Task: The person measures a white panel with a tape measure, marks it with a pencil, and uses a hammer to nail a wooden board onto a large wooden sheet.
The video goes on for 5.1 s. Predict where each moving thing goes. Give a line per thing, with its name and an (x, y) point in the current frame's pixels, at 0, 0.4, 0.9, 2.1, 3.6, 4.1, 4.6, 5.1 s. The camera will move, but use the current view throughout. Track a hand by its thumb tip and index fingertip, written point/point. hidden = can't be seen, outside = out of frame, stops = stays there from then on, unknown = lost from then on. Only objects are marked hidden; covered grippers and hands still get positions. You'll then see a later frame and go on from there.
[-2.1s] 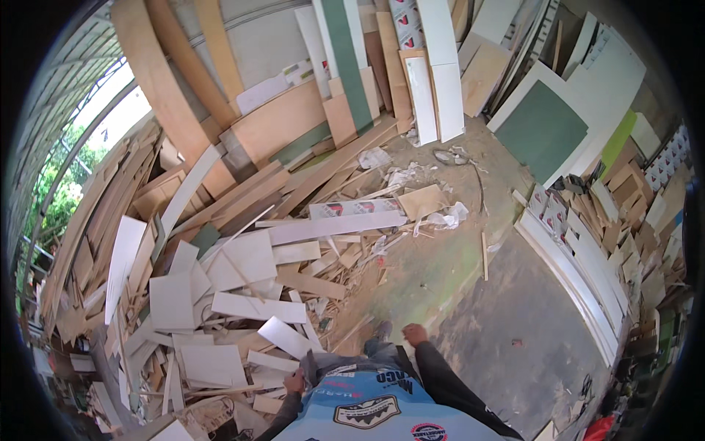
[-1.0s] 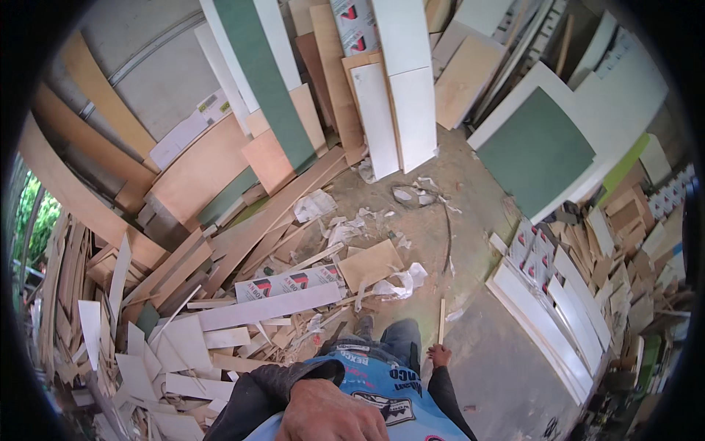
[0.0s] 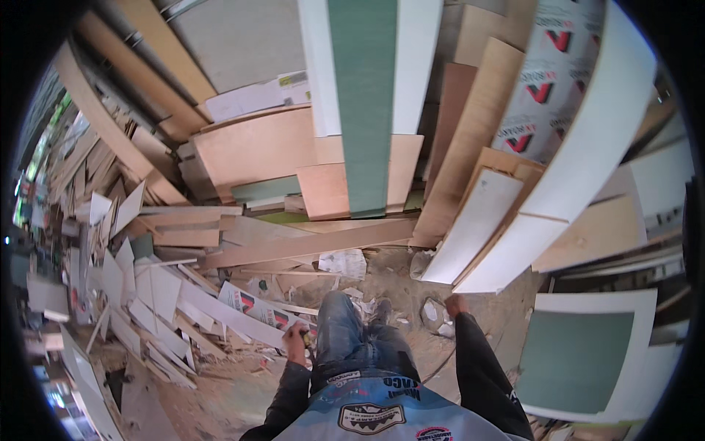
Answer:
square white panel: (325, 191) (325, 191) (313, 196) (285, 384) outside outside outside outside
black tape measure: (305, 337) hidden hidden (334, 411) hidden outside outside outside
left hand: (297, 324)/(304, 332) (313, 375)/(314, 383) (313, 368)/(322, 374) (321, 414)/(314, 404) outside outside outside outside
right hand: (444, 301)/(445, 302) (363, 220)/(365, 219) (315, 182)/(317, 179) (327, 391)/(312, 402) outside/(181, 440) outside outside outside

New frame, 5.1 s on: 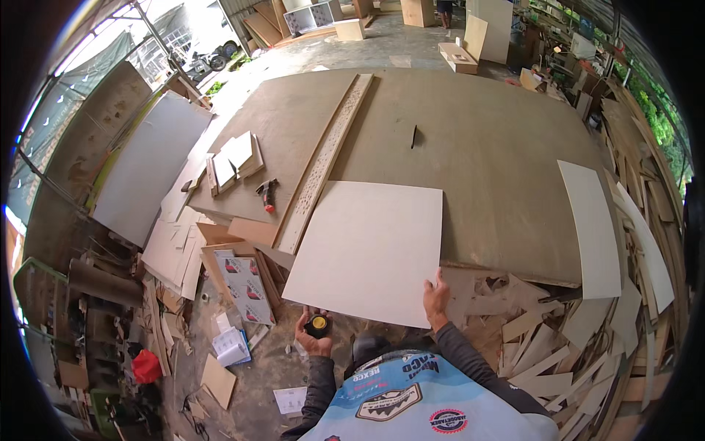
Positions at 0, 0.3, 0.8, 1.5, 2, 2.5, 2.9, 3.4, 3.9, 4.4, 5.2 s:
square white panel: (369, 251) (374, 228) (380, 208) (384, 196) (388, 187) (392, 169) (397, 148) (401, 125) (403, 111) (394, 103) (395, 98)
black tape measure: (317, 325) (318, 301) (331, 271) hidden hidden hidden hidden hidden hidden hidden (332, 206)
left hand: (303, 317)/(307, 303) (306, 291)/(312, 281) (339, 272)/(337, 259) (345, 267)/(348, 241) (348, 255)/(351, 230) (352, 234)/(354, 211) (359, 206)/(360, 185) (368, 175)/(369, 157) (374, 156)/(374, 140) (379, 140)/(379, 126) (342, 199)/(332, 197)
right hand: (426, 283)/(439, 271) (425, 266)/(439, 255) (424, 252)/(440, 240) (418, 278)/(433, 254) (420, 265)/(435, 241) (423, 241)/(436, 219) (426, 212)/(439, 192) (431, 179)/(441, 162) (433, 159)/(442, 145) (455, 152)/(462, 139) (440, 158)/(462, 146)

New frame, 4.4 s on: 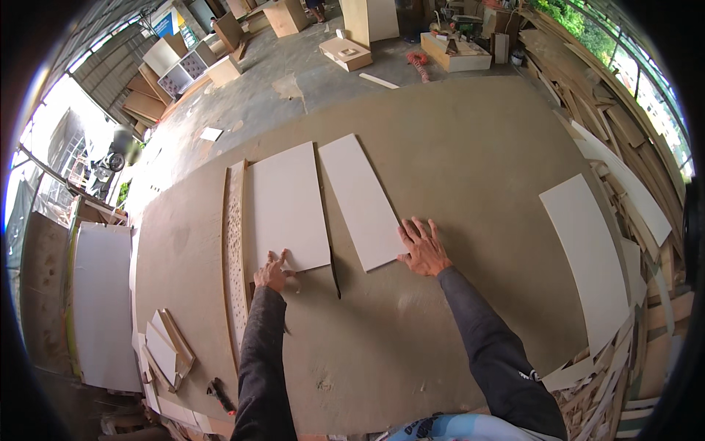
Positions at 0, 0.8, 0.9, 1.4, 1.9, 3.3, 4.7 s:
narrow white offcut: (361, 202) (379, 209) (400, 226) (530, 304) (595, 396) hidden hidden
long white panel: (589, 260) (589, 260) (589, 260) (589, 260) (589, 260) (590, 257) (571, 291)
black tape measure: hidden (288, 393) (298, 413) (361, 429) outside outside outside
left hand: (295, 273)/(286, 249) (293, 384)/(281, 379) (303, 408)/(291, 404) (370, 424)/(367, 418) (428, 439)/(428, 433) (472, 435)/(474, 434) outside
right hand: (401, 256)/(404, 227) (384, 279)/(407, 245) (400, 300)/(427, 264) (536, 394)/(539, 361) (598, 399)/(594, 390) (600, 312)/(591, 306) (564, 334)/(562, 335)

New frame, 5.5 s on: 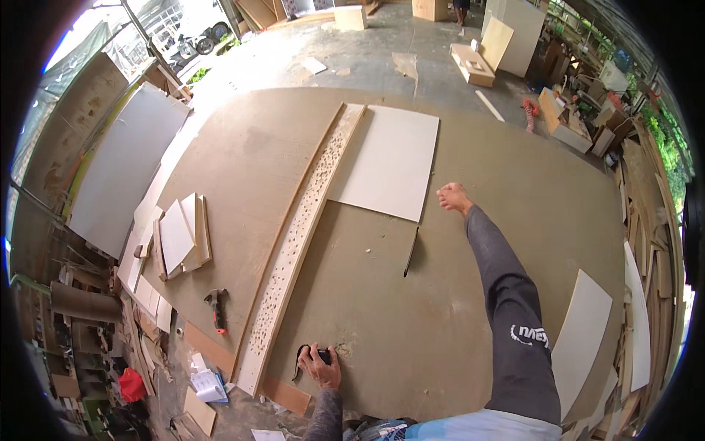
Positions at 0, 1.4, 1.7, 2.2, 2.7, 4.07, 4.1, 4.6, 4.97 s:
square white panel: (388, 161) (561, 366) (565, 364) (550, 380) stops
black tape measure: (323, 356) (324, 354) (322, 367) (238, 369) (229, 357) (191, 302) stops
claw hammer with red and black handle: (218, 310) (218, 310) (218, 310) (218, 310) (218, 310) (215, 298) (218, 297) (284, 313) (300, 328)
long wooden T-shaped guide board: (295, 237) (295, 237) (295, 237) (290, 266) (265, 275) (233, 276) (233, 276) (256, 263) (263, 261)
left hand: (331, 350)/(317, 344) (336, 347)/(323, 340) (336, 359)/(330, 354) (259, 368)/(251, 363) (244, 354)/(242, 348) (207, 306)/(218, 304) (208, 306)/(220, 302) (252, 331)/(249, 311) (247, 327)/(247, 315)
right hand: (440, 190)/(442, 194) (570, 405)/(569, 405) (559, 384)/(563, 384) (329, 400)/(338, 403) (276, 406)/(285, 404) (212, 323)/(217, 321) (212, 322)/(218, 318) (262, 324)/(271, 327) (288, 325)/(283, 325)

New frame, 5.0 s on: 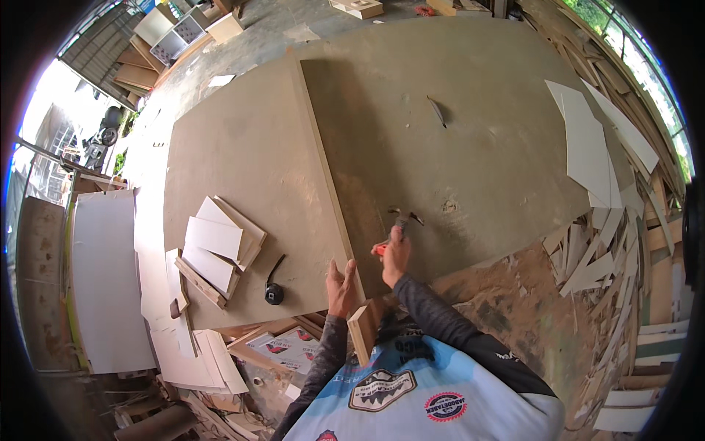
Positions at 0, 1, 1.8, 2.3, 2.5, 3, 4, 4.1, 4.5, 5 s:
claw hammer with red and black handle: (397, 229) (373, 272) (358, 272) (362, 257) (360, 265) (353, 275) (334, 223) (349, 220) (353, 221) (328, 233)
long wooden T-shaped guide board: (327, 187) (321, 195) (314, 195) (310, 195) (308, 195) (307, 194) (308, 232) stops
left hand: (352, 263)/(337, 263) (333, 261)/(344, 269) (328, 260)/(337, 272) (323, 261)/(332, 272) (323, 261)/(331, 267) (320, 262)/(327, 263) (344, 360)/(336, 341) (345, 362)/(337, 342) (344, 364)/(335, 343) (341, 371)/(333, 349)
right hand: (390, 227)/(381, 237) (377, 269)/(366, 279) (361, 268)/(356, 280) (363, 262)/(359, 277) (365, 264)/(360, 280) (358, 269)/(349, 278) (334, 222)/(329, 235) (344, 220)/(336, 232) (342, 221)/(335, 234) (327, 237)/(326, 250)

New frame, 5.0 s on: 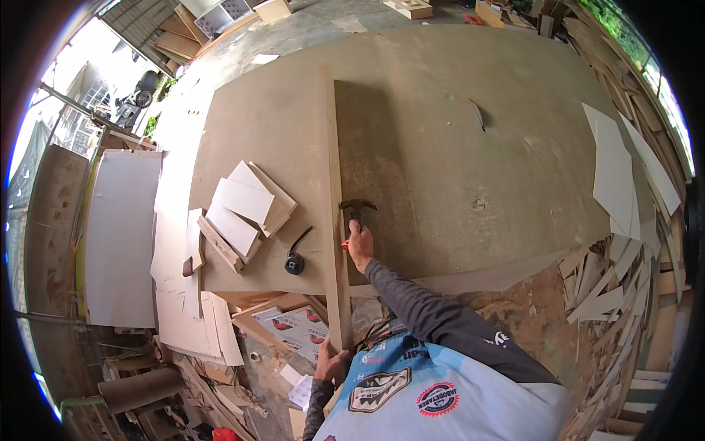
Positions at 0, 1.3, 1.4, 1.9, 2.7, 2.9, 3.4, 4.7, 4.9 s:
claw hammer with red and black handle: (354, 217) (351, 173) (346, 177) (360, 175) (327, 175) (344, 169) (413, 210) (473, 231) (477, 232)
long wooden T-shaped guide board: (333, 212) (333, 233) (323, 238) (324, 236) (312, 244) (319, 236) (331, 205) (374, 174) (374, 174)
left hand: (346, 354)/(342, 332) (345, 392)/(339, 372) (341, 394)/(337, 376) (337, 394)/(327, 374) (330, 373)/(322, 353) (330, 364)/(323, 345) (352, 314)/(333, 283) (328, 250)/(314, 237) (309, 270)/(289, 252)
right hand: (353, 220)/(350, 233) (352, 168)/(347, 181) (346, 170)/(343, 187) (354, 168)/(344, 182) (328, 169)/(324, 184) (337, 162)/(335, 176) (416, 209)/(412, 221) (477, 233)/(476, 243) (485, 237)/(488, 243)

